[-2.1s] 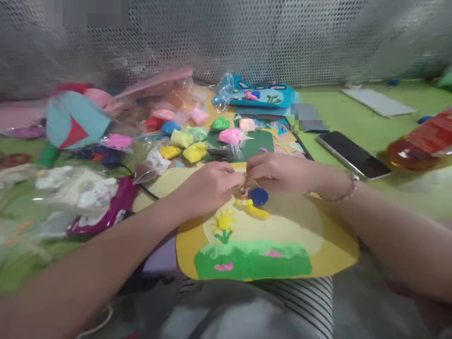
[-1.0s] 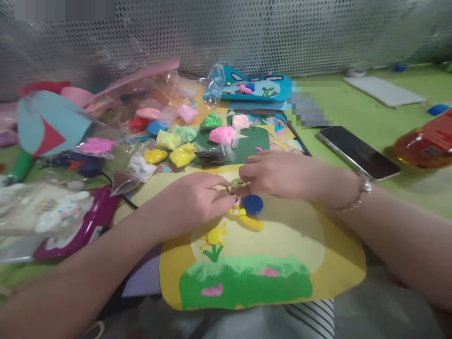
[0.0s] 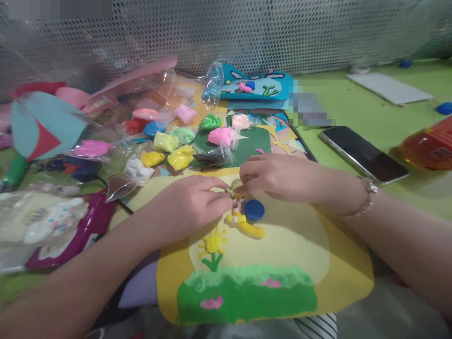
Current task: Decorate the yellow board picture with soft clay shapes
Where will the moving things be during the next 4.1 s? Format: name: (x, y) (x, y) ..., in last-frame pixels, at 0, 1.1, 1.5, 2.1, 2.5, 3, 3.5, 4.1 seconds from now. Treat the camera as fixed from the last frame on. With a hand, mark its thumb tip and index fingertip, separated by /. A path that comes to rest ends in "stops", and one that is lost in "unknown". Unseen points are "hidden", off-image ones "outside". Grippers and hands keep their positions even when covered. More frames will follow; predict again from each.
left hand: (224, 203)/(227, 204) (217, 197)/(225, 197) (210, 197)/(224, 193) (203, 196)/(220, 193) (205, 211)/(220, 206) (206, 216)/(223, 210) (207, 216)/(225, 208) (206, 210)/(221, 201)
right hand: (251, 183)/(248, 198) (263, 169)/(247, 182) (262, 170)/(247, 183) (243, 189)/(230, 194) (243, 190)/(233, 195) (244, 190)/(233, 196) (244, 190)/(236, 196) (244, 189)/(230, 194)

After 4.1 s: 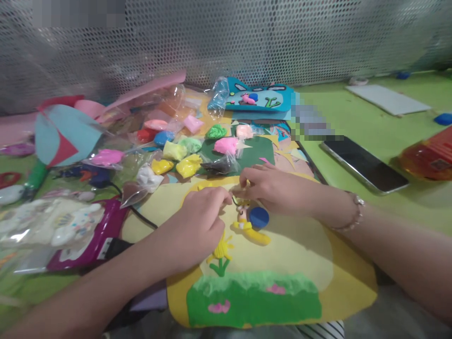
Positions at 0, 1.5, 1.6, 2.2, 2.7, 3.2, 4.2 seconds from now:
left hand: (213, 217)/(228, 207) (217, 216)/(238, 211) (217, 217)/(237, 212) (212, 199)/(227, 195) (209, 183)/(217, 176) (213, 186)/(220, 180) (226, 203)/(234, 200)
right hand: (249, 197)/(235, 201) (256, 196)/(242, 211) (257, 195)/(241, 209) (263, 181)/(246, 196) (265, 171)/(251, 182) (259, 178)/(251, 186) (259, 179)/(250, 187)

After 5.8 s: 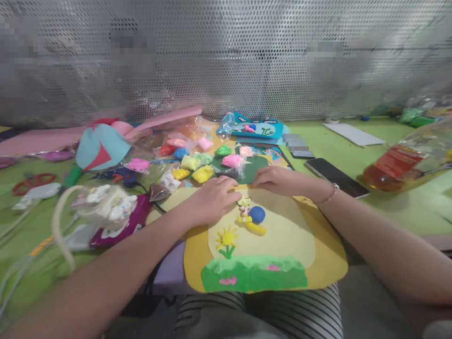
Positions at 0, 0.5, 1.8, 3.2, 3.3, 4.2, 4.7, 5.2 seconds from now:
white clay in clear plastic bag: (169, 180) (169, 180) (169, 180) (169, 180) (169, 180) (202, 173) (228, 168) (238, 180)
left hand: (232, 202)/(236, 201) (231, 202)/(236, 200) (234, 205)/(247, 210) (219, 187)/(223, 174) (221, 186)/(222, 173) (180, 180)/(182, 173) (222, 179)/(229, 149) (235, 196)/(237, 165)
right hand: (258, 186)/(252, 192) (258, 186)/(253, 193) (259, 186)/(251, 193) (258, 187)/(251, 193) (258, 187)/(250, 193) (259, 187)/(251, 193) (255, 178)/(242, 177) (247, 187)/(238, 171)

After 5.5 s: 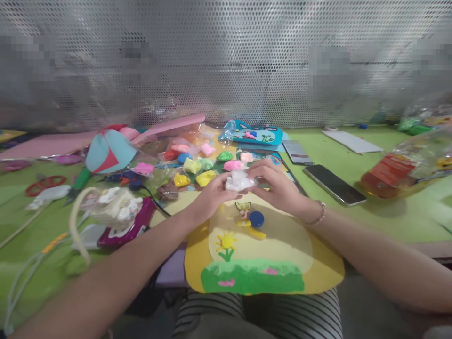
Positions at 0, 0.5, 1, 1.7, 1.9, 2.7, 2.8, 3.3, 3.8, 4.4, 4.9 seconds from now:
white clay in clear plastic bag: (239, 181) (235, 188) (239, 195) (237, 189) (230, 180) (236, 198) (235, 200) (233, 184) hidden hidden hidden
left hand: (242, 193)/(243, 179) (245, 192)/(238, 192) (246, 193)/(239, 196) (243, 184)/(238, 189) (234, 175)/(230, 180) (246, 193)/(239, 197) (248, 198)/(240, 201) (238, 179)/(235, 186) (209, 180)/(216, 175) (217, 196)/(230, 198) (221, 196)/(232, 198)
right hand: (248, 189)/(248, 183) (251, 192)/(244, 192) (254, 195)/(250, 195) (245, 187)/(240, 188) (253, 168)/(255, 170) (242, 192)/(239, 198) (240, 195)/(238, 201) (252, 169)/(251, 170) (239, 190)/(234, 189) (235, 194)/(231, 197) (251, 191)/(234, 195)

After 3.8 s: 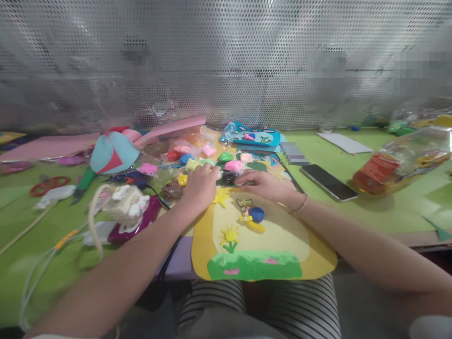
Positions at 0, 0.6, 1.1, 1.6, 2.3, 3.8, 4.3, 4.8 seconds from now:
left hand: (212, 179)/(218, 174) (220, 193)/(232, 195) (223, 194)/(234, 195) (231, 196)/(237, 195) (230, 196)/(235, 199) (232, 196)/(233, 198) (233, 195)/(233, 198) (228, 192)/(234, 195)
right hand: (241, 188)/(236, 187) (237, 192)/(233, 194) (252, 189)/(236, 193) (249, 195)/(238, 198) (251, 192)/(237, 196) unknown

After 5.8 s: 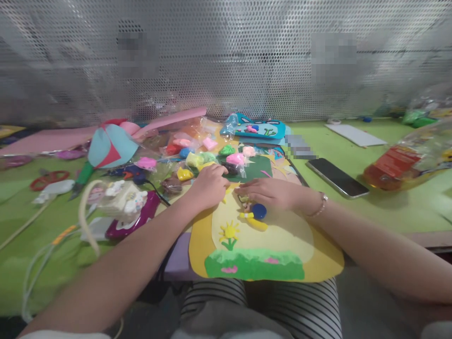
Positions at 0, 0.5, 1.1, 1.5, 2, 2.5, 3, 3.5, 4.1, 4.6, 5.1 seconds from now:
small white clay piece: hidden hidden (241, 184) (241, 185) hidden hidden hidden hidden hidden (238, 186) (231, 184)
left hand: (222, 185)/(230, 188) (224, 185)/(229, 189) (227, 187)/(236, 190) (234, 191)/(239, 193) (227, 185)/(236, 186) (222, 187)/(236, 188) (220, 188)/(230, 192) (227, 189)/(237, 190) (218, 185)/(231, 188) (198, 180)/(202, 175) (201, 181)/(205, 180)
right hand: (248, 197)/(235, 196) (242, 201)/(230, 193) (259, 186)/(246, 185) (254, 195)/(242, 192) (253, 188)/(240, 183) (254, 193)/(239, 192) (246, 193)/(234, 190) (251, 190)/(237, 188) (253, 188)/(240, 187) (252, 192)/(239, 192) (247, 191)/(232, 186)

